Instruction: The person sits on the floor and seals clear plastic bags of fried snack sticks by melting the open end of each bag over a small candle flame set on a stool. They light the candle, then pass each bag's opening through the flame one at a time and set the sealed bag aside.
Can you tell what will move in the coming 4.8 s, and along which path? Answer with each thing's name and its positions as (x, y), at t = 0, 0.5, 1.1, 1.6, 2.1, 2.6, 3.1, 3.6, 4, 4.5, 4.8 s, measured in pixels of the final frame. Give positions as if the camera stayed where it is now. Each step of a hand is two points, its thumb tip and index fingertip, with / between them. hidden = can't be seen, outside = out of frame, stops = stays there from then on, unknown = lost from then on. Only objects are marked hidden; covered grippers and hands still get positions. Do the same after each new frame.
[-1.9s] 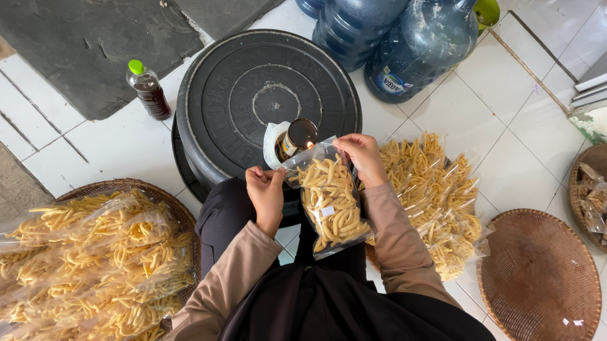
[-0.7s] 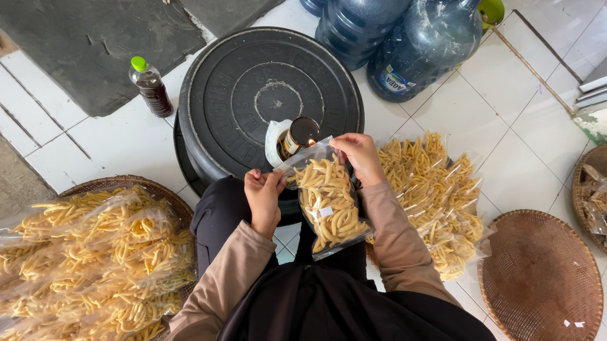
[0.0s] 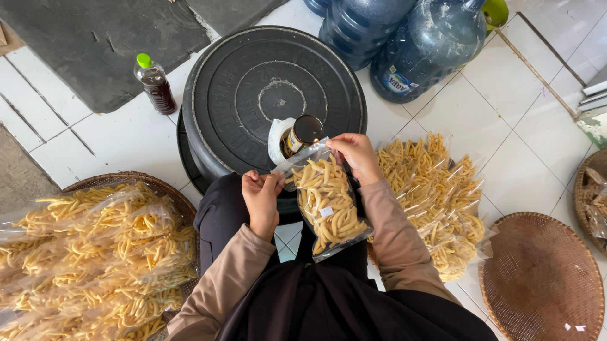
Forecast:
clear bag of fried snack sticks: (326, 201) (328, 199) (333, 194) (338, 194) (344, 201) (343, 212) (330, 234) (360, 254) (415, 294) (530, 279) (551, 266)
left hand: (275, 170)/(258, 174) (278, 166)/(261, 169) (286, 158)/(270, 162) (292, 155)/(275, 158) (310, 175)/(292, 177) (339, 187)/(341, 176) (350, 228)/(351, 218) (387, 290)/(403, 285) (456, 290)/(460, 285) (407, 246)/(414, 235) (400, 248)/(407, 236)
right hand: (325, 138)/(324, 140) (327, 135)/(327, 137) (337, 131)/(338, 133) (344, 128)/(344, 131) (377, 152)/(377, 153) (395, 183)/(398, 176) (362, 223)/(365, 219) (449, 285)/(446, 272) (498, 321)/(496, 314) (494, 280)/(499, 266) (476, 265)/(485, 258)

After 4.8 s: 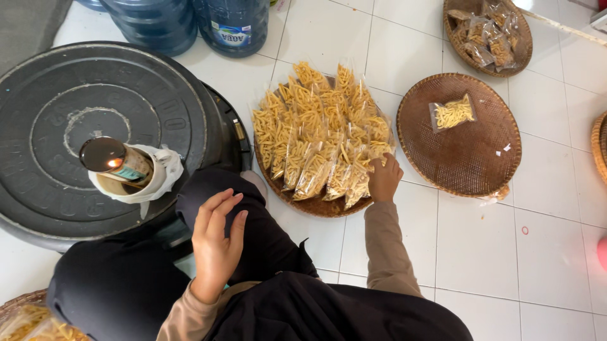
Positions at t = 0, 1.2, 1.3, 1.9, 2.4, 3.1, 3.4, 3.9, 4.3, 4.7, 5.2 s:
clear bag of fried snack sticks: (361, 181) (110, 251) (106, 249) (161, 297) (147, 323) (178, 306) (173, 309) (160, 329) (162, 340) (161, 328) (161, 316)
left hand: (243, 211)/(238, 196) (164, 262)/(118, 225) (162, 269)/(115, 228) (153, 294)/(135, 268) (125, 300)/(141, 285) (162, 279)/(146, 273) (149, 287)/(147, 277) (151, 301)/(149, 296) (152, 316)/(150, 313) (126, 315)/(128, 310) (119, 300)/(103, 290)
right hand: (365, 167)/(367, 156) (158, 241)/(161, 167) (170, 219)/(162, 162) (182, 243)/(180, 244) (167, 285)/(151, 241) (191, 243)/(178, 241) (197, 244)/(188, 241) (190, 263)/(173, 271) (191, 277)/(168, 291) (185, 285)/(159, 250) (190, 241)/(198, 242)

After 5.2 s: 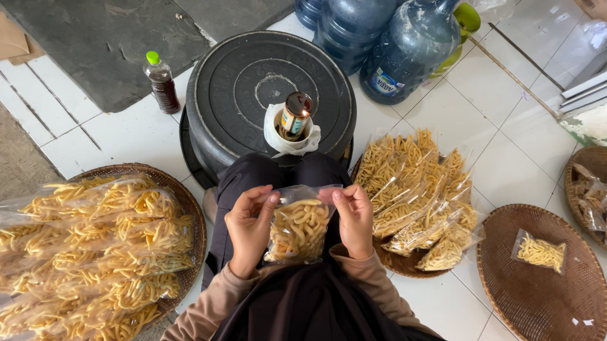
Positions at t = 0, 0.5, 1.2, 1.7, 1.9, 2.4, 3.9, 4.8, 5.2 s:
clear bag of fried snack sticks: (299, 225) (297, 224) (306, 222) (304, 227) (305, 224) (306, 228) (299, 204) (312, 233) (313, 217)
left hand: (274, 198)/(268, 186) (277, 198)/(283, 186) (303, 213)/(302, 201) (276, 196)/(286, 196) (274, 201)/(280, 191) (273, 203)/(270, 180) (265, 208)/(285, 162) (281, 203)/(312, 192) (274, 200)/(294, 175)
right hand: (338, 192)/(341, 197) (330, 198)/(324, 184) (333, 208)/(312, 181) (343, 200)/(314, 196) (344, 198)/(314, 192) (352, 212)/(297, 195) (348, 213)/(321, 173) (325, 205)/(324, 208) (346, 188)/(322, 160)

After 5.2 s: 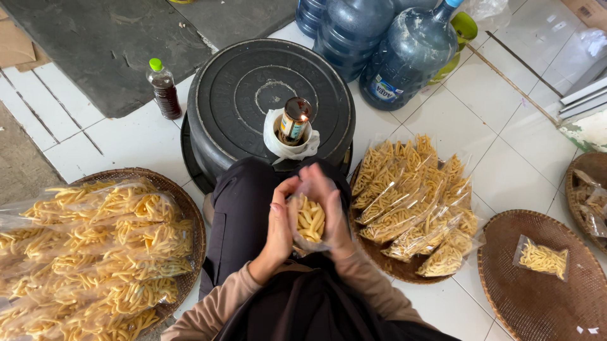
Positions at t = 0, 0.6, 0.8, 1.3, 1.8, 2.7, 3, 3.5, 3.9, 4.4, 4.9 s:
clear bag of fried snack sticks: (309, 221) (314, 230) (322, 210) (318, 220) (299, 228) (321, 207) (317, 199) (323, 195) (314, 205) (309, 228) (306, 224)
left hand: (271, 204)/(292, 179) (306, 202)/(302, 196) (307, 200)/(297, 196) (295, 205)/(298, 198) (292, 210)/(289, 185) (277, 205)/(291, 180) (286, 198)/(289, 168) (291, 206)/(283, 171) (304, 216)/(279, 174) (298, 203)/(296, 200) (284, 196)/(289, 196)
right hand: (342, 192)/(318, 164) (350, 188)/(301, 175) (376, 226)/(344, 178) (357, 200)/(353, 197) (334, 201)/(330, 193) (349, 201)/(316, 180) (345, 198)/(313, 167) (343, 188)/(312, 166) (344, 195)/(305, 177) (348, 203)/(309, 188) (344, 192)/(342, 191)

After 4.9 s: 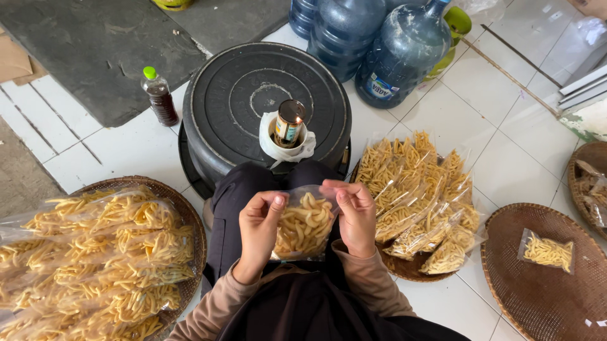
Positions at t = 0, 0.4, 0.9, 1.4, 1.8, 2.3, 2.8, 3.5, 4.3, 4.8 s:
clear bag of fried snack sticks: (303, 225) (293, 225) (292, 224) (295, 231) (300, 232) (296, 230) (290, 230) (288, 229) (292, 221) (294, 227)
left hand: (280, 198)/(285, 198) (267, 193)/(264, 184) (267, 197)/(274, 186) (287, 236)/(287, 186) (301, 256)/(307, 212) (273, 204)/(279, 201) (270, 207)/(277, 200) (278, 206)/(275, 193) (270, 214)/(270, 196) (262, 215)/(266, 209)
right hand: (340, 192)/(338, 191) (329, 189)/(325, 185) (325, 194)/(323, 187) (320, 207)/(318, 198) (319, 212)/(316, 201) (333, 198)/(325, 192) (330, 203)/(325, 196) (317, 204)/(314, 187) (330, 200)/(320, 187) (331, 202)/(326, 200)

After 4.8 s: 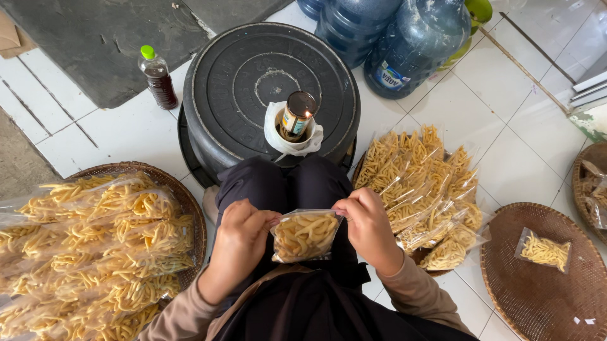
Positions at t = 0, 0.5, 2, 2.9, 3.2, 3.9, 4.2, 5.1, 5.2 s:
clear bag of fried snack sticks: (304, 235) (308, 235) (321, 232) (340, 230) (334, 213) (325, 188) (321, 176) (323, 163) (323, 162)
left hand: (271, 221)/(275, 215) (292, 218)/(293, 197) (303, 217)/(305, 217) (287, 218)/(288, 201) (323, 179)/(320, 177) (307, 138)/(306, 143) (301, 125)/(302, 131) (300, 119)/(301, 128) (300, 118)/(301, 127)
right hand: (344, 209)/(338, 207) (333, 205)/(334, 206) (339, 205)/(338, 205) (355, 197)/(354, 199) (332, 167)/(334, 170) (315, 126)/(311, 128) (306, 113)/(304, 118) (304, 104)/(303, 109) (304, 104)/(303, 109)

